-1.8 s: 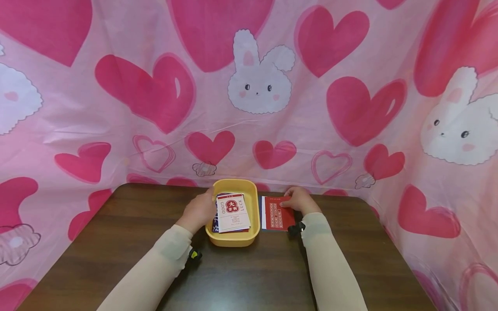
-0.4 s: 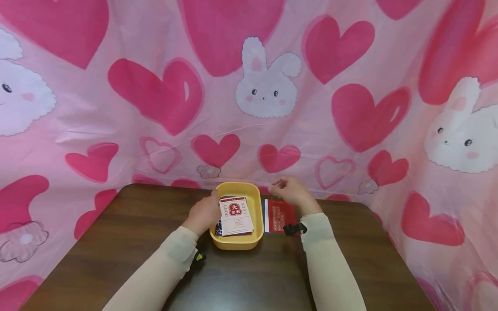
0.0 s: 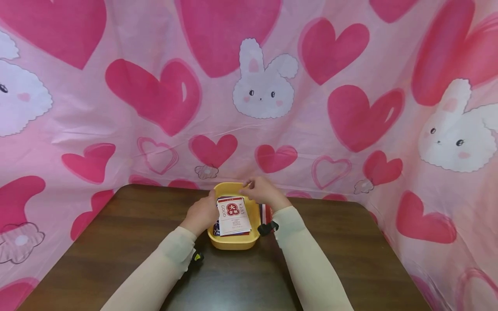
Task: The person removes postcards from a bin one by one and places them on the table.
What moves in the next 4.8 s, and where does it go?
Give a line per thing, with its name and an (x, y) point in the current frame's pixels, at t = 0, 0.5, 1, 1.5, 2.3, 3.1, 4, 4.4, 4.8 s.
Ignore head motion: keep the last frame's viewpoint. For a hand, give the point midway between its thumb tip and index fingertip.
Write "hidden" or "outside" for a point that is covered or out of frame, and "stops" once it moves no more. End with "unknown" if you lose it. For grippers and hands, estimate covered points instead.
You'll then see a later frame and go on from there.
white postcard with red round emblem: (233, 216) (233, 216) (232, 217) (231, 217) (242, 202) (279, 196) (287, 211) stops
right hand: (241, 192) (233, 202) (231, 212) (237, 206) (244, 188) (284, 184) (289, 201) (289, 204) (288, 205)

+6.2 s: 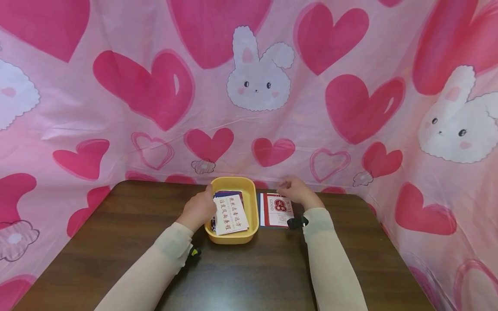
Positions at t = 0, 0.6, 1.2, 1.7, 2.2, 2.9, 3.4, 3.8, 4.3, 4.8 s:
cream postcard with gold calligraphy: (230, 214) (230, 214) (230, 214) (228, 216) (234, 209) (269, 189) (286, 195) (288, 202) (284, 207) (283, 208)
right hand: (278, 191) (245, 188) (228, 202) (229, 204) (233, 191) (271, 173) (289, 180) (291, 191) (288, 197) (288, 200)

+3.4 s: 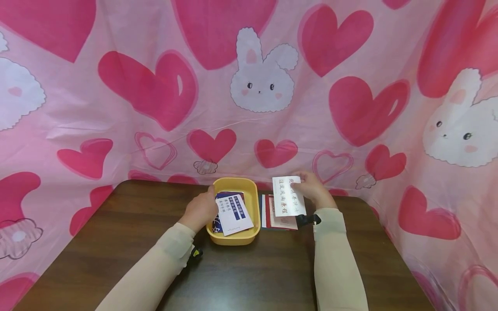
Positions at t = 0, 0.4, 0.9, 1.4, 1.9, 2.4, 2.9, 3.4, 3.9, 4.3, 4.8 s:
cream postcard with gold calligraphy: (289, 196) (291, 204) (287, 208) (285, 210) stops
right hand: (291, 182) (293, 192) (290, 198) (290, 201) (289, 201) (289, 198) (270, 186) (245, 182) (229, 196) (229, 207) (235, 199)

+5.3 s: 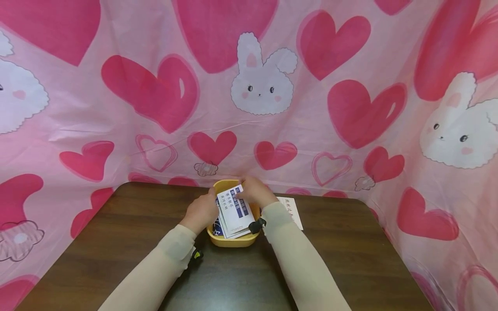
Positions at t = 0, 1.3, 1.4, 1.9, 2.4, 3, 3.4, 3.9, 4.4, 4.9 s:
white postcard with blue text bars: (236, 210) (287, 194) (288, 196) (292, 204) (289, 209) stops
right hand: (236, 193) (289, 179) (291, 181) (294, 193) (291, 200) (291, 203) (292, 202) (285, 188) (249, 187) (233, 195)

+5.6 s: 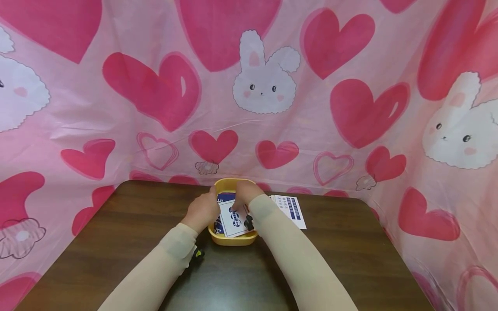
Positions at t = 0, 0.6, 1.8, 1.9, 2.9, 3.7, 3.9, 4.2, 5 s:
white postcard with blue border and motif: (235, 218) (237, 206) (292, 201) (294, 202) (298, 206) (296, 210) stops
right hand: (233, 206) (236, 192) (295, 189) (297, 191) (301, 197) (298, 199) (299, 201) (299, 201) (285, 190)

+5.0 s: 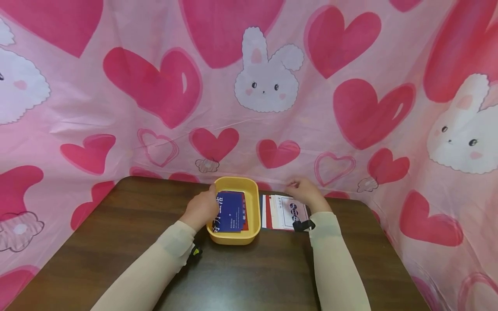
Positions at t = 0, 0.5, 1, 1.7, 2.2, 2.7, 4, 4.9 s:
dark blue postcard with large white characters: (229, 213) (229, 213) (229, 213) (229, 213) (230, 213) (237, 205) (283, 189) (305, 196)
right hand: (285, 190) (247, 185) (227, 193) (225, 202) (231, 201) (240, 186) (286, 172) (306, 178)

